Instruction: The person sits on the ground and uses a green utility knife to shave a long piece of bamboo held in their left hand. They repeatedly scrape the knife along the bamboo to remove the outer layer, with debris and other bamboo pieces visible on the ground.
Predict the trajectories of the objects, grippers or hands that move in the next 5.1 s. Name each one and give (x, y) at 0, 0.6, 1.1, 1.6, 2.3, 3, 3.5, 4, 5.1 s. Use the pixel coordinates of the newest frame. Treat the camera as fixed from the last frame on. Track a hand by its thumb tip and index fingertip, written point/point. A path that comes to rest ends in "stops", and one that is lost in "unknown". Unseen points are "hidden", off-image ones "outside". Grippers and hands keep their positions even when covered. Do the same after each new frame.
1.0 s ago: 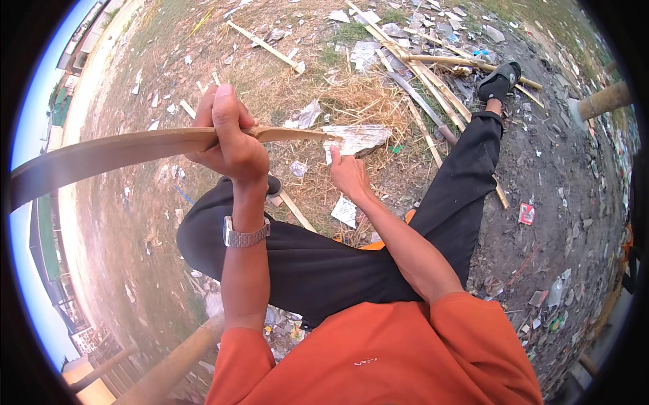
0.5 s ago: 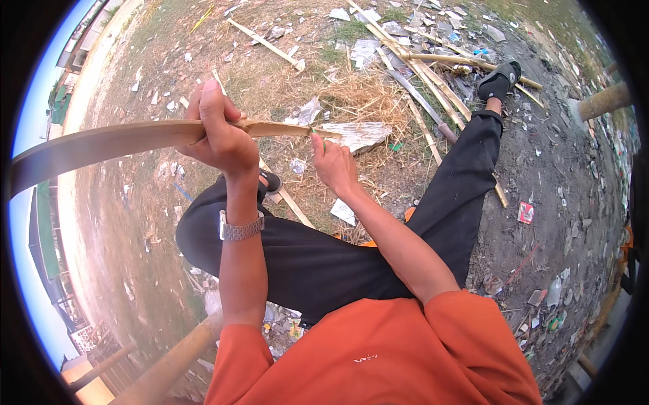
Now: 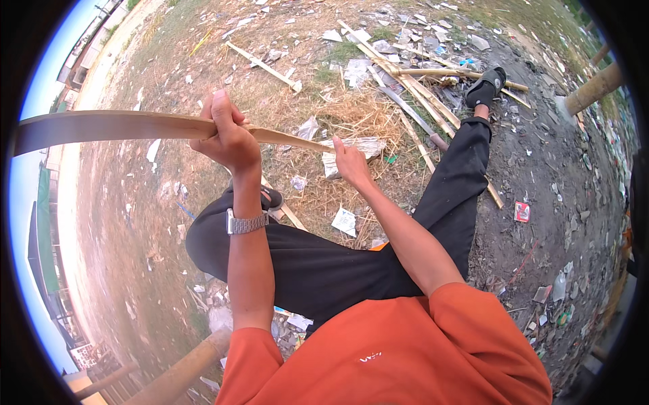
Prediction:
long bamboo strip: (177, 127) (165, 134) (178, 126) (188, 125) (173, 135) (196, 127) (201, 134) (199, 130) (194, 125)
green utility knife: (338, 143) (317, 156) (331, 152) (318, 154) (328, 155) (330, 145) (305, 147) (322, 154) (322, 148)
left hand: (218, 91)/(239, 118) (198, 102)/(224, 121) (205, 92)/(235, 113) (200, 85)/(234, 109) (190, 96)/(216, 119) (210, 86)/(228, 119) (229, 99)/(233, 131) (225, 96)/(232, 127) (215, 85)/(228, 115)
right hand: (338, 142)/(341, 166) (323, 161)/(333, 172) (333, 155)/(337, 172) (322, 154)/(332, 171) (325, 153)/(338, 166) (331, 144)/(332, 161) (310, 155)/(318, 172) (323, 153)/(326, 172) (322, 149)/(330, 164)

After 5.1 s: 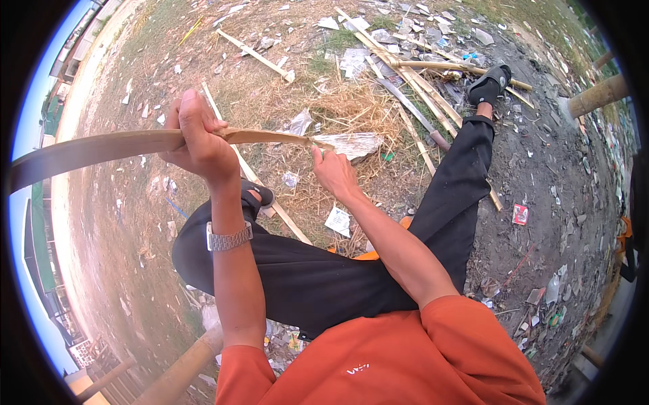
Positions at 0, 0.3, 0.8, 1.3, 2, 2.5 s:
long bamboo strip: (164, 141) (161, 143) (151, 142) (152, 131) (163, 157) (176, 152)
green utility knife: (313, 147) (303, 142) (318, 151) (321, 150) (325, 149) (327, 151)
left hand: (185, 91)/(202, 125) (185, 96)/(203, 125) (192, 101)/(216, 126) (204, 86)/(227, 113) (203, 105)/(217, 143) (215, 98)/(227, 137)
right hand: (314, 148)/(322, 162) (305, 144)/(314, 158) (320, 155)/(327, 169) (325, 154)/(332, 167) (324, 152)/(334, 159) (328, 155)/(334, 158)

